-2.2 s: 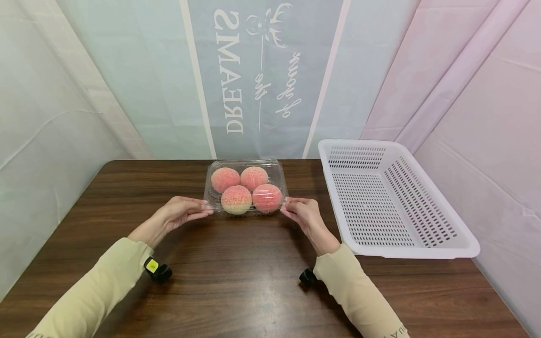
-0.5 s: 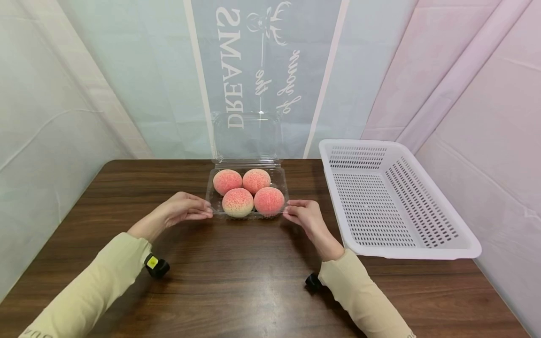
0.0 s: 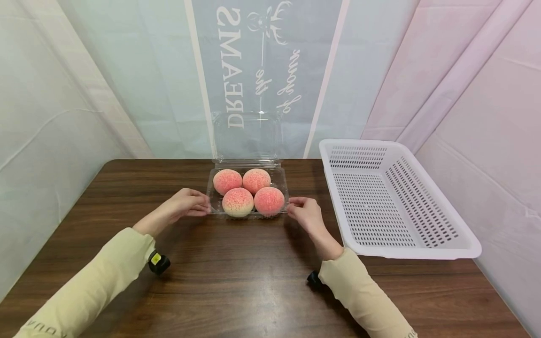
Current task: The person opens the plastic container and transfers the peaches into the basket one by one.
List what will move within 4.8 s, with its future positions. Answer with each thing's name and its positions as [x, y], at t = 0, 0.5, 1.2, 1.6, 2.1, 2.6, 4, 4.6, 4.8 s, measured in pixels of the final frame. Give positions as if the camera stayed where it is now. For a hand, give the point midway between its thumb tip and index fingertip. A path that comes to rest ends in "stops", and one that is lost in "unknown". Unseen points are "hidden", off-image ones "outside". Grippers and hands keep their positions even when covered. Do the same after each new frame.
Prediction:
left hand: [210, 202] [211, 198] [210, 192] stops
right hand: [292, 205] [291, 202] [287, 195] [282, 194] [276, 195] [271, 198] [263, 197] stops

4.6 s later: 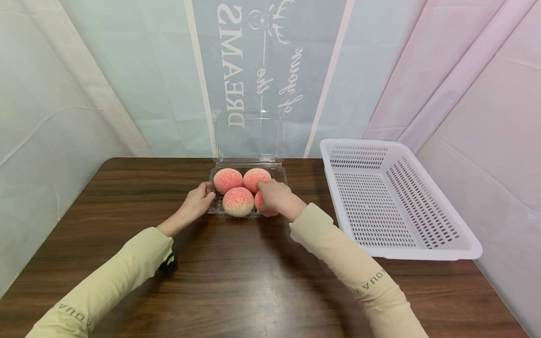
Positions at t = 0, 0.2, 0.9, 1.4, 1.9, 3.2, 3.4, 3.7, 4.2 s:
pink peach: [269, 201] [269, 201] [269, 202] [270, 200] [269, 197] [264, 187] [264, 185] [265, 183] [268, 181]
right hand: [265, 201] [263, 199] [264, 201] [265, 199] [266, 196] [258, 191] [257, 190] [258, 187] [259, 184]

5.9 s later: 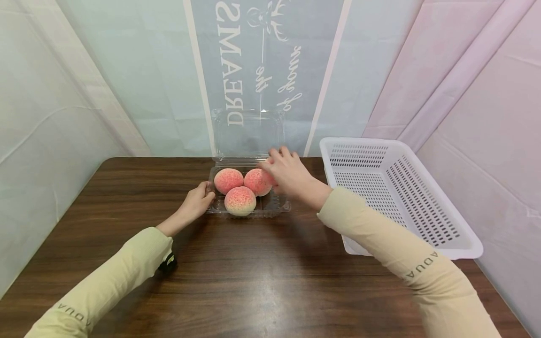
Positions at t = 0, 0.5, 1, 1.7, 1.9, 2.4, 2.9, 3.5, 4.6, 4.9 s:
pink peach: [276, 172] [280, 170] [284, 167] [292, 164] [294, 163] [299, 161] [304, 160] [310, 159] [321, 155] [325, 154]
right hand: [271, 178] [278, 177] [279, 174] [286, 169] [290, 169] [294, 169] [299, 168] [305, 165] [317, 161] [321, 159]

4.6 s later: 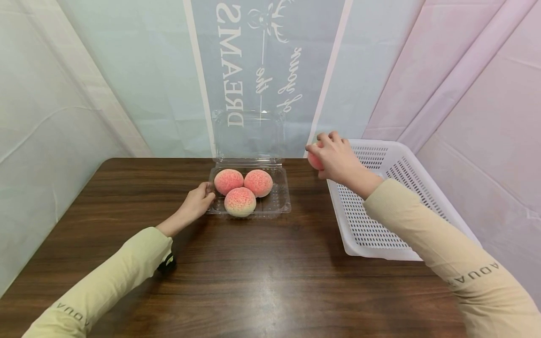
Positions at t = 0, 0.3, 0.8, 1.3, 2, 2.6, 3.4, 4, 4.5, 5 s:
pink peach: [321, 157] [325, 156] [329, 154] [334, 154] [342, 154] [347, 156] [347, 160] [346, 167] [345, 172] [345, 177]
right hand: [317, 162] [321, 160] [326, 158] [330, 158] [339, 157] [344, 158] [345, 163] [344, 170] [343, 174] [343, 176]

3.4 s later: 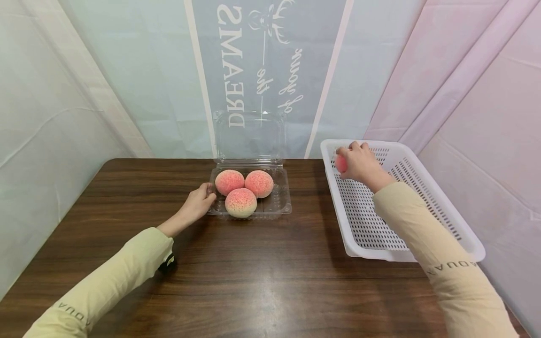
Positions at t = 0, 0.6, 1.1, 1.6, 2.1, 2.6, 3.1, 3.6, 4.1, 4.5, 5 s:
pink peach: [348, 161] [346, 168] [346, 174] [346, 178] [347, 181] stops
right hand: [346, 164] [345, 171] [344, 175] [344, 177] [344, 176] [343, 170] [343, 166] [343, 164] [338, 162] [333, 162] [329, 163]

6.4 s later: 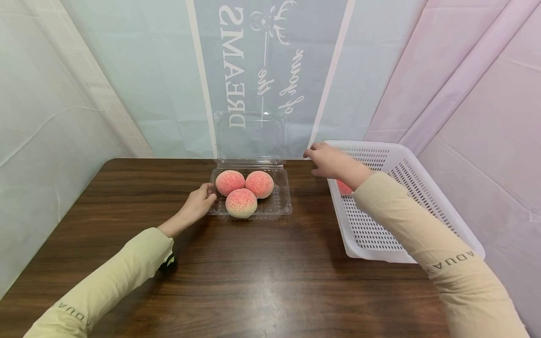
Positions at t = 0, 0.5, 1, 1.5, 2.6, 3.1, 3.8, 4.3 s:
right hand: [314, 164] [308, 167] [301, 169] [295, 171] [285, 172] [280, 175] [273, 179] [271, 178]

